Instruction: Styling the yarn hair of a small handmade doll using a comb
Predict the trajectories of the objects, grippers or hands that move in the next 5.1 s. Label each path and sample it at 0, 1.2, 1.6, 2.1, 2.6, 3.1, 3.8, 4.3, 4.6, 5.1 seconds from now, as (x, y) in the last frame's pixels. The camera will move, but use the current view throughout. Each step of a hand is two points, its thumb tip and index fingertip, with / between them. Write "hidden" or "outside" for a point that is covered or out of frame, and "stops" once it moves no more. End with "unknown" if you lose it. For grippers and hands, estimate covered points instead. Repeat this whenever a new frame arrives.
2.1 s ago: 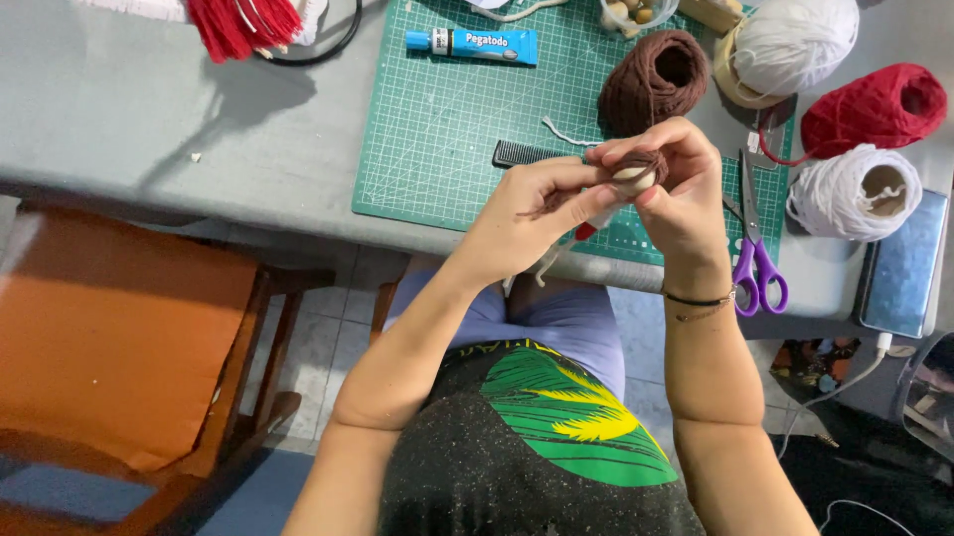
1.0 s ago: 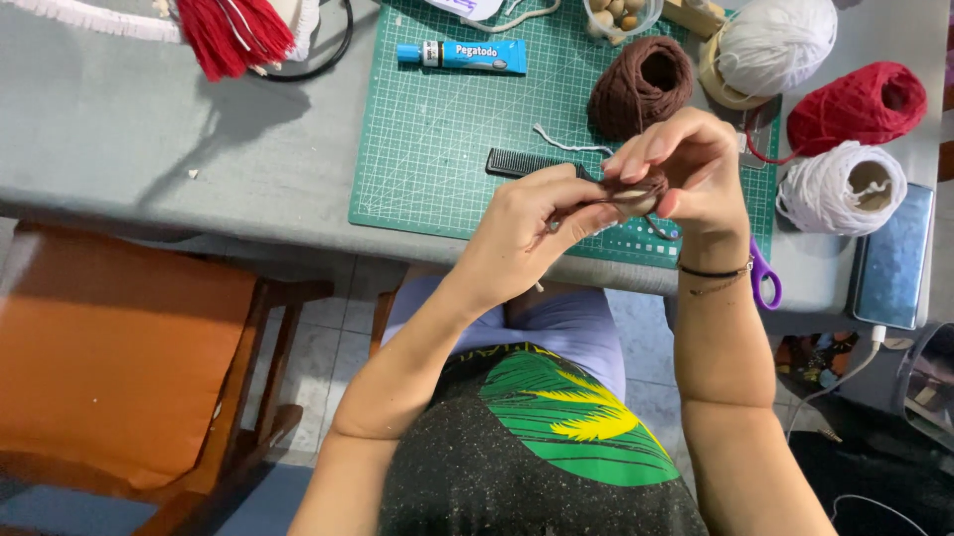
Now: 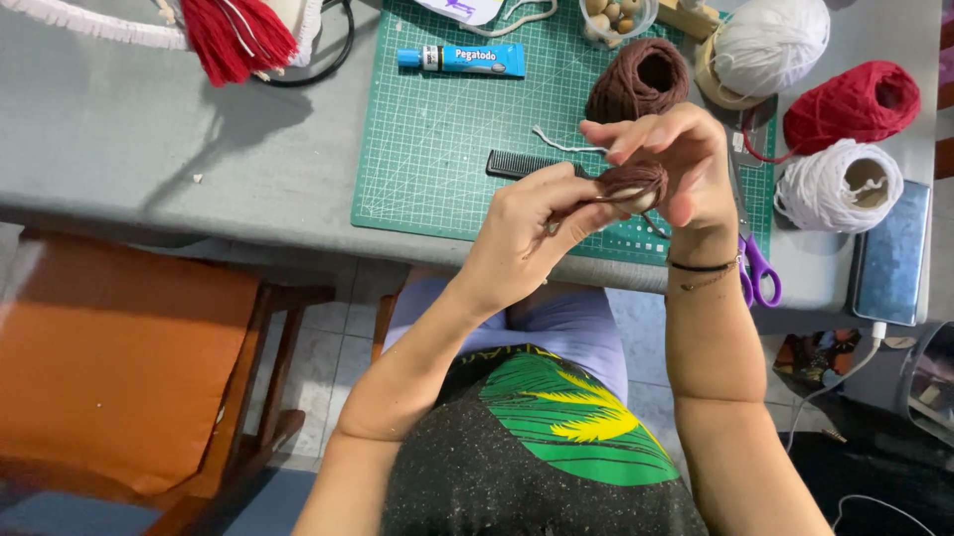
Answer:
small doll with brown yarn hair: (630, 191) (639, 181) (638, 180) (645, 181) (643, 178) (643, 173) (617, 157) (604, 156) (586, 166) (576, 162)
left hand: (607, 208)/(620, 207) (620, 197)/(634, 196) (613, 199)/(626, 197) (624, 204)/(629, 205) (624, 200)/(627, 205) (626, 195)/(627, 199) (618, 179)/(617, 179) (608, 183)/(591, 128) (603, 203)/(579, 120) (585, 169)/(600, 143)
right hand: (684, 230)/(653, 150) (661, 193)/(651, 164) (633, 191)/(651, 171) (630, 197)/(659, 165) (636, 193)/(658, 163) (632, 194)/(654, 165) (635, 163)/(651, 154) (620, 161)/(636, 152) (597, 169)/(619, 160) (590, 177)/(614, 159)

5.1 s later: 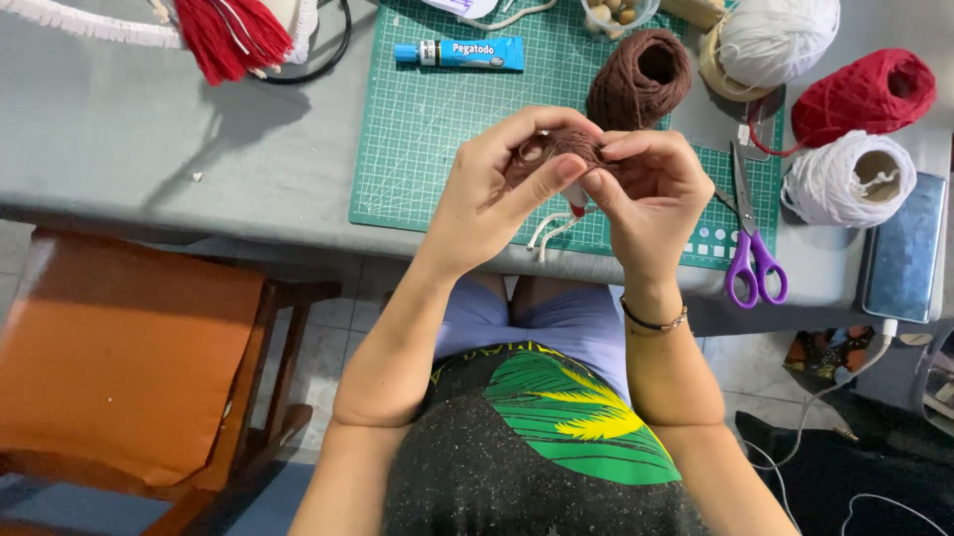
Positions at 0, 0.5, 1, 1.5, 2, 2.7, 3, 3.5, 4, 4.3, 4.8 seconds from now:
small doll with brown yarn hair: (574, 158) (573, 166) (570, 165) (561, 151) (563, 150) (572, 164) (572, 162) (571, 183) (574, 180) (579, 170) (580, 182)
left hand: (581, 165)/(598, 139) (577, 150)/(593, 134) (578, 151)/(593, 110) (573, 141)/(583, 102) (573, 140)/(580, 99) (568, 139)/(595, 109) (573, 143)/(598, 115) (562, 169)/(596, 138) (566, 177)/(590, 124) (574, 186)/(563, 146) (569, 186)/(569, 164)
right hand: (589, 173)/(615, 155) (580, 167)/(609, 152) (575, 162)/(606, 141) (574, 139)/(582, 156) (573, 139)/(573, 154) (589, 168)/(611, 162) (569, 155)/(590, 170) (567, 178)/(588, 198) (578, 187)/(604, 180) (590, 166)/(617, 172) (634, 194)/(637, 177)

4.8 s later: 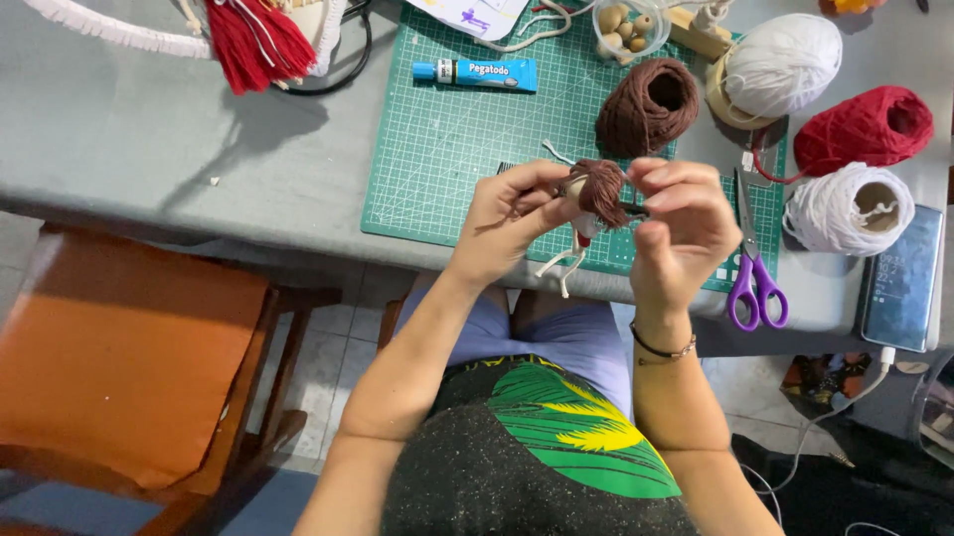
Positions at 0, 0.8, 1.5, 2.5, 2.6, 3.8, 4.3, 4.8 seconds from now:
small doll with brown yarn hair: (590, 204) (613, 218) (598, 266) (595, 270) (597, 271) (598, 238) (605, 236) (610, 220)
left hand: (580, 208)/(580, 187) (596, 225)/(603, 217) (583, 284)/(589, 269) (577, 276)/(581, 262) (578, 274)/(579, 261) (589, 257)/(603, 243) (615, 292)/(602, 268) (597, 232)/(590, 211)
right hand: (644, 219)/(647, 203) (658, 273)/(698, 164) (665, 304)/(663, 284) (652, 278)/(665, 266) (640, 291)/(644, 284) (631, 296)/(653, 242) (626, 257)/(651, 224) (619, 243)/(643, 202)

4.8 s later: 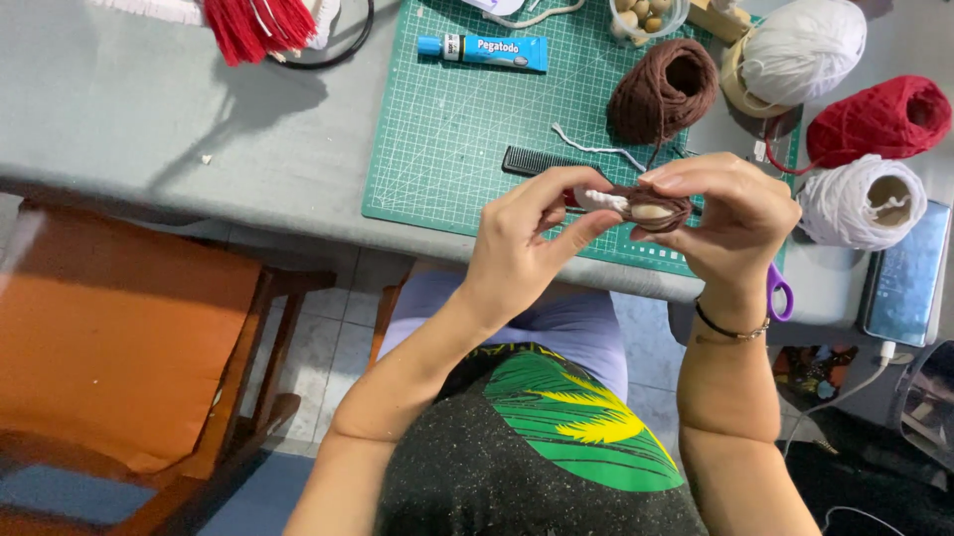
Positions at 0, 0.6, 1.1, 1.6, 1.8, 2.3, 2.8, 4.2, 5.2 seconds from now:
small doll with brown yarn hair: (626, 205) (620, 216) (624, 210) (634, 213) (634, 210) (629, 212) (631, 209) (651, 228) (638, 207)
left hand: (613, 217)/(606, 195) (608, 226)/(598, 251) (609, 214)/(602, 237) (615, 226)/(621, 228) (613, 225)/(617, 224) (619, 232)/(612, 207) (622, 229)/(617, 208) (632, 240)/(634, 247) (616, 230)/(618, 223)
right hand: (633, 230)/(660, 187) (628, 233)/(631, 193) (631, 233)/(633, 174) (652, 250)/(653, 200) (669, 270)/(664, 168) (677, 210)/(688, 208) (670, 232)/(672, 218) (684, 260)/(663, 214) (711, 207)/(707, 183)

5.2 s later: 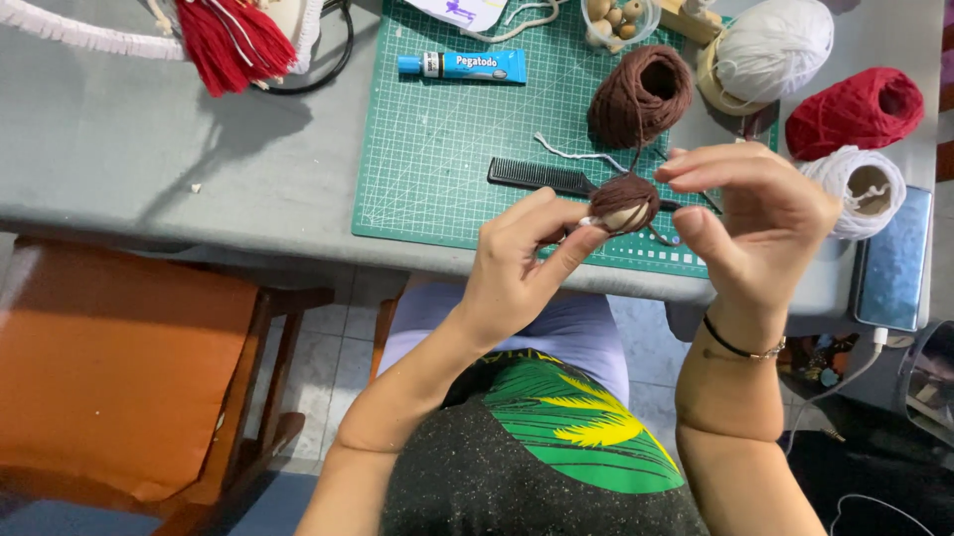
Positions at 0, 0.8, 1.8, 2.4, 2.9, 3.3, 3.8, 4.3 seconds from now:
small doll with brown yarn hair: (614, 210) (614, 213) (613, 213) (619, 219) (613, 216) (602, 217) (590, 215) (586, 217)
left hand: (594, 234)/(596, 226) (606, 234)/(603, 230) (599, 237)/(591, 242) (607, 228)/(604, 255) (598, 216)/(602, 248) (587, 200)/(597, 235) (573, 196)/(584, 226) (564, 204)/(580, 231)
right hand: (683, 207)/(680, 183) (628, 223)/(657, 194) (696, 203)/(664, 175) (636, 258)/(644, 177) (616, 247)/(642, 170) (631, 213)/(658, 201) (595, 225)/(616, 217) (618, 213)/(628, 224)

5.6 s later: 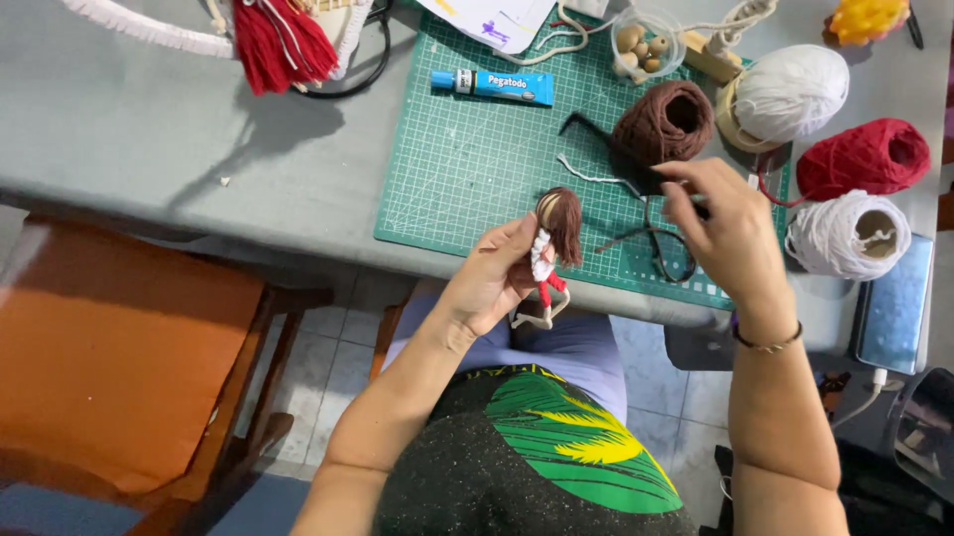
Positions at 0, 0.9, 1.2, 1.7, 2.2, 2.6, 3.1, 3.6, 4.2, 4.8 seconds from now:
small doll with brown yarn hair: (549, 250) (566, 245) (566, 245) (568, 246) (568, 247) (569, 245) (565, 244) (557, 242) (558, 244) (570, 257)
black tail comb: (644, 165) (659, 247) (680, 245) (671, 257) (680, 228) (657, 318) (632, 217) (623, 225) stops
left hand: (530, 222)/(545, 244) (547, 219)/(557, 245) (549, 218)/(556, 242) (551, 218)/(560, 243) (552, 219)/(577, 238) (551, 215)/(580, 233) (546, 218)/(578, 229) (547, 217)/(573, 228) (549, 220)/(565, 244) (554, 225)/(582, 235)
right hand: (670, 187)/(659, 173) (708, 240)/(704, 247) (732, 246)/(733, 237) (713, 249)/(715, 251) (723, 223)/(725, 220) (705, 304)/(697, 299) (641, 220)/(645, 213) (582, 271)/(555, 236) (560, 226)/(580, 225) (662, 361)/(583, 279)

